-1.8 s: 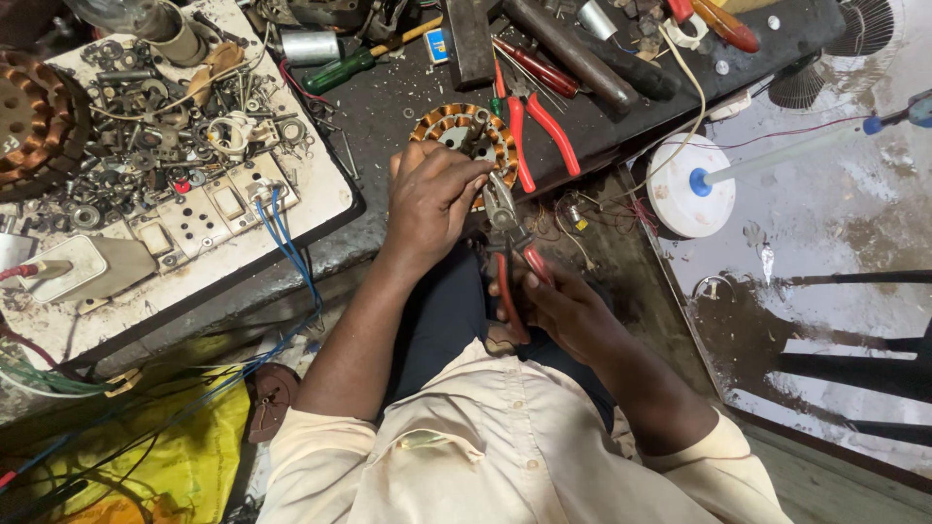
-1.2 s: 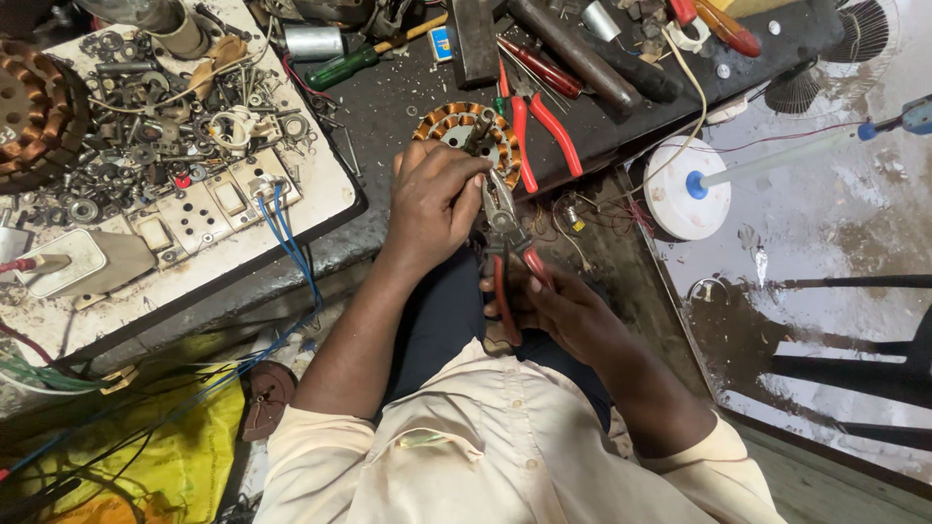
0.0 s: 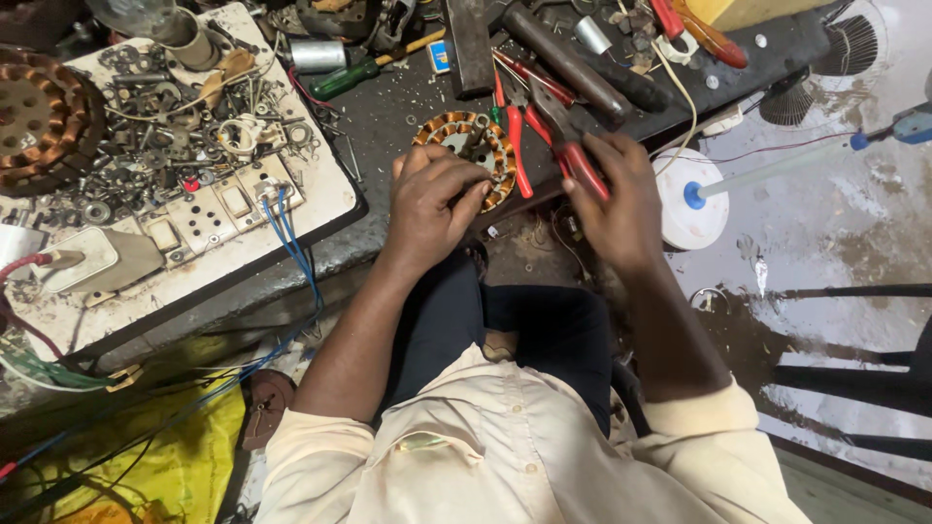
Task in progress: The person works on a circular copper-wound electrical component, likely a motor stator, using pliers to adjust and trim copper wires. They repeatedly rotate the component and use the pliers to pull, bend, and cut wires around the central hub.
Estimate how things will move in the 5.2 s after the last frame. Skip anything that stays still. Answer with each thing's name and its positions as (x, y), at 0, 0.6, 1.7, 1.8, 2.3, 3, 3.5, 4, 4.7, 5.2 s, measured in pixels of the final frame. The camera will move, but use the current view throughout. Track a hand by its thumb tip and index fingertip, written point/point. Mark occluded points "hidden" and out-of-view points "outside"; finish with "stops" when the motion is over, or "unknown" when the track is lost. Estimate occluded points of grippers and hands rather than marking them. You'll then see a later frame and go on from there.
large combination pliers with red and black handles: (565, 138) (545, 112) (545, 112) (545, 112) (545, 112) (545, 112) (545, 112) (552, 125) (511, 290) (499, 274)
copper-wound motor stator with silver hub and shaft: (465, 160) (465, 163) (490, 167) (490, 167) (491, 159) (484, 161) stops
left hand: (486, 185)/(482, 174) (451, 177)/(446, 170) (488, 206)/(485, 188) (490, 206)/(489, 192) (491, 201)/(489, 191) (483, 206)/(485, 194) stops
right hand: (567, 184)/(590, 138) (537, 244)/(545, 227) (534, 339)/(533, 321) (538, 340)/(537, 321) (535, 321)/(536, 299) (501, 211)/(504, 194) (530, 190)/(556, 159) (567, 169)/(602, 124) (519, 340)/(500, 304) (509, 325)/(485, 292)

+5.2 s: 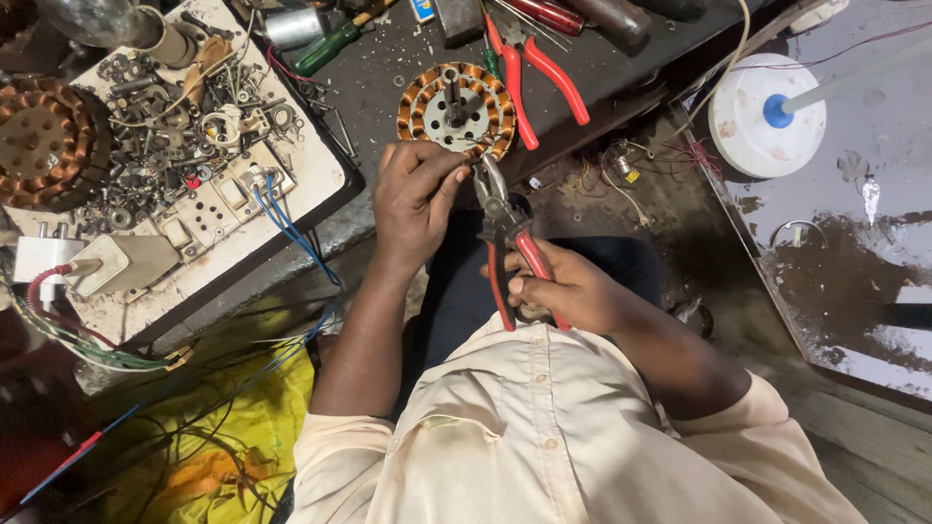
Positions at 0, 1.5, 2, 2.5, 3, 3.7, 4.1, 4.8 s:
large combination pliers with red and black handles: (510, 233) (510, 233) (510, 237) (514, 235) (510, 237) (512, 239) (504, 249) (596, 134)
left hand: (465, 170)/(462, 156) (464, 173)/(458, 160) (461, 174)/(458, 162) (459, 177)/(460, 164) (460, 175)/(460, 161) (465, 181)/(452, 138) (468, 184)/(465, 154) (470, 179)/(463, 162)
right hand: (517, 288)/(493, 254) (518, 281)/(501, 250) (524, 282)/(500, 252) (532, 283)/(507, 269) (523, 282)/(496, 251) (527, 287)/(496, 269) (519, 294)/(489, 275) (576, 208)/(587, 155)

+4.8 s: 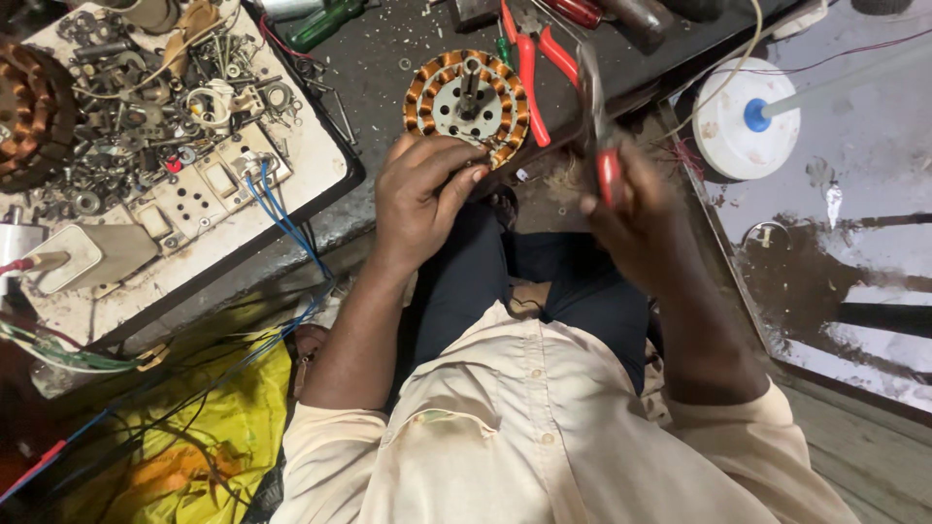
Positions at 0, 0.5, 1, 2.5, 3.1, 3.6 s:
large combination pliers with red and black handles: (601, 134) (551, 39) (597, 29) stops
copper-wound motor stator with silver hub and shaft: (466, 109) (464, 113) (461, 104) (489, 125) (456, 252) (429, 241)
left hand: (482, 172)/(477, 153) (476, 169)/(471, 153) (475, 161)/(471, 144) (483, 148)/(479, 117) (458, 284)/(452, 269) (416, 281)/(411, 269)
right hand: (587, 208)/(601, 155) (555, 101)/(570, 64) (489, 161)/(489, 144) (542, 155)/(539, 145) (508, 305)/(511, 275) (513, 385)/(510, 361)

